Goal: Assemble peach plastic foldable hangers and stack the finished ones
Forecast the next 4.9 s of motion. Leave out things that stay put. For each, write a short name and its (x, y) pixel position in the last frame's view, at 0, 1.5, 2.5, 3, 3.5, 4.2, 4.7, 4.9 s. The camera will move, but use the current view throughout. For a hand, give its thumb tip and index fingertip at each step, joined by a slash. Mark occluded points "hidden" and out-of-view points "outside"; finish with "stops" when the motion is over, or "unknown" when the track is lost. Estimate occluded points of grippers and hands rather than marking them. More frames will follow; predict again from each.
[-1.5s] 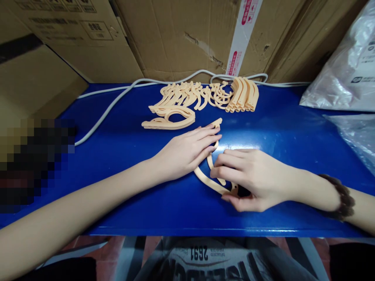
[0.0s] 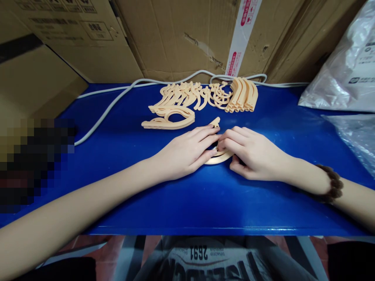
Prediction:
peach folding hanger: (218, 153) (219, 152) (223, 162) (215, 149) (200, 125) (188, 124) (187, 121) (186, 118)
left hand: (215, 152)/(221, 137) (203, 150)/(227, 145) (219, 182)/(228, 149) (222, 173)/(217, 131) (202, 142)/(207, 103) (192, 135)/(198, 112) (190, 132)/(198, 109) (188, 129)/(196, 107)
right hand: (231, 157)/(221, 152) (231, 137)/(230, 136) (226, 142)/(231, 140) (226, 148)/(237, 150) (230, 142)/(233, 150) (227, 147)/(228, 151) stops

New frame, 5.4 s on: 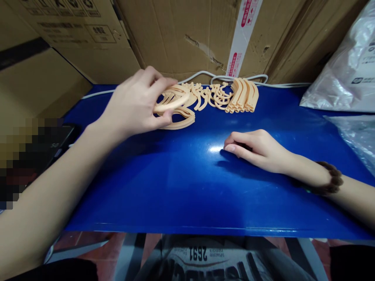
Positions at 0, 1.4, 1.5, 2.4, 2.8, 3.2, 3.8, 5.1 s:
peach folding hanger: (167, 100) (174, 114) (174, 114) (171, 113) stops
left hand: (173, 112)/(176, 84) (177, 124)/(184, 104) (177, 124)/(184, 104) (156, 128)/(158, 88) (153, 130)/(156, 89) (153, 130)/(157, 92) (179, 109)/(173, 78) (212, 156)/(216, 134)
right hand: (227, 149)/(228, 152) (226, 150)/(227, 152) (226, 150)/(227, 153) (226, 150)/(227, 153) (225, 151)/(226, 153) (226, 151)/(227, 154) (225, 150)/(226, 153) (221, 75)/(225, 77)

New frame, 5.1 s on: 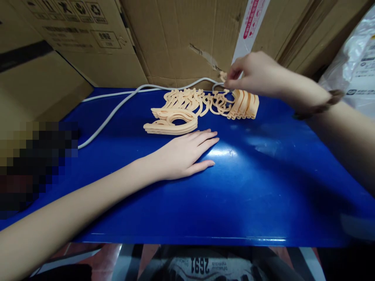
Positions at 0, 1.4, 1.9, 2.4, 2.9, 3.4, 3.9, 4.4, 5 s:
peach hanger hook: (223, 77) (216, 141) (215, 141) (221, 156) (238, 155) (236, 125) (235, 121) (242, 119) (246, 122)
peach curved hanger arm: hidden (243, 132) (225, 154) (229, 149) (223, 153) (226, 153) (207, 159) stops
left hand: (214, 163)/(218, 141) (214, 161)/(220, 142) (211, 148)/(220, 143) (220, 166)/(229, 155) (224, 172)/(241, 141) (224, 178)/(230, 161) (220, 163)/(216, 160) (219, 166)/(222, 152) (217, 166)/(224, 156)
right hand: (224, 84)/(227, 85) (255, 118)/(252, 116) (229, 161)/(222, 158) (233, 146)/(225, 131) (237, 141)/(228, 139) (235, 131)/(252, 143) (240, 127)/(236, 139) (236, 130)/(231, 134) (236, 141)/(242, 135)

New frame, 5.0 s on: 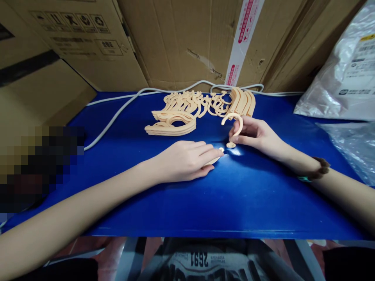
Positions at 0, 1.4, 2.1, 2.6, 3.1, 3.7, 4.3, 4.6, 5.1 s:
peach hanger hook: (239, 123) (242, 127) (242, 129) (237, 131) stops
peach curved hanger arm: (202, 160) (200, 156) (195, 160) (196, 161) (202, 156) (200, 151) (192, 151) stops
left hand: (213, 164)/(219, 155) (222, 155)/(217, 153) (213, 160)/(210, 159) (212, 165)/(213, 166) (219, 158)/(220, 150) (219, 157)/(223, 147) (217, 158)/(219, 143) (215, 158)/(217, 144) (214, 156)/(216, 146)
right hand: (230, 141)/(236, 135) (234, 143)/(230, 123) (231, 140)/(230, 117) (230, 141)/(226, 116) (233, 138)/(226, 115) (231, 141)/(228, 124) (229, 142)/(233, 126) (228, 143)/(231, 127) (229, 144)/(229, 127)

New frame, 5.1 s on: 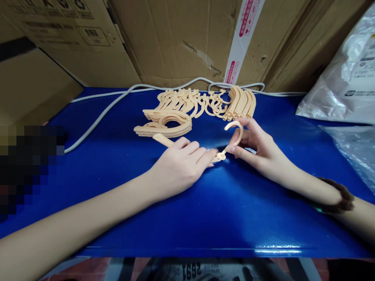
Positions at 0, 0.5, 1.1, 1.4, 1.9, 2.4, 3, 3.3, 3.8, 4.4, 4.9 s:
peach hanger hook: (240, 133) (238, 135) (236, 138) (239, 133) (233, 129) (222, 134) (219, 135) (219, 135) (219, 134) (212, 135) (212, 134)
peach curved hanger arm: (185, 152) (187, 153) (188, 155) (187, 153) (196, 167) (199, 168) (191, 173) stops
peach curved hanger arm: hidden hidden hidden hidden (253, 105) (251, 107) (267, 127) (268, 128) (256, 133) (229, 149) (228, 156)
left hand: (211, 160)/(214, 150) (213, 163)/(216, 150) (212, 161)/(218, 151) (213, 162)/(218, 146) (211, 169)/(220, 158) (214, 171)/(219, 163) (214, 158)/(219, 161) (214, 159)/(219, 161) (214, 158)/(219, 162) (218, 159)/(216, 163) (222, 159)/(220, 161)
right hand: (228, 148)/(228, 129) (228, 147)/(224, 121) (227, 149)/(220, 127) (229, 146)/(223, 123) (256, 113)/(256, 99) (256, 114)/(252, 101) (263, 111)/(264, 103) (264, 119)/(268, 111) (251, 126)/(251, 111) (229, 144)/(220, 137) (226, 151)/(216, 144)

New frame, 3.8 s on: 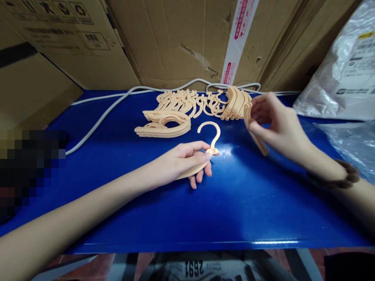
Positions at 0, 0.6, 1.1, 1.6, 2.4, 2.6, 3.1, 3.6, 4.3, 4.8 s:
peach hanger hook: (217, 133) (211, 133) (211, 132) (210, 131) (215, 130) (218, 131) stops
peach curved hanger arm: (253, 131) (227, 146) (226, 154) (228, 150) (229, 153) (229, 154) (231, 158) stops
left hand: (214, 155)/(218, 159) (217, 156)/(215, 160) (221, 155)/(219, 159) (220, 154)/(216, 158) (221, 154)/(218, 159) (220, 156)/(219, 159) (216, 154)/(216, 163) (215, 152)/(218, 163) (216, 148)/(215, 160) (213, 149)/(212, 164)
right hand: (248, 124)/(248, 110) (228, 142)/(219, 135) (225, 149)/(215, 142) (222, 149)/(215, 146) (219, 159)/(225, 159) (220, 157)/(223, 159) (220, 161)/(231, 164) stops

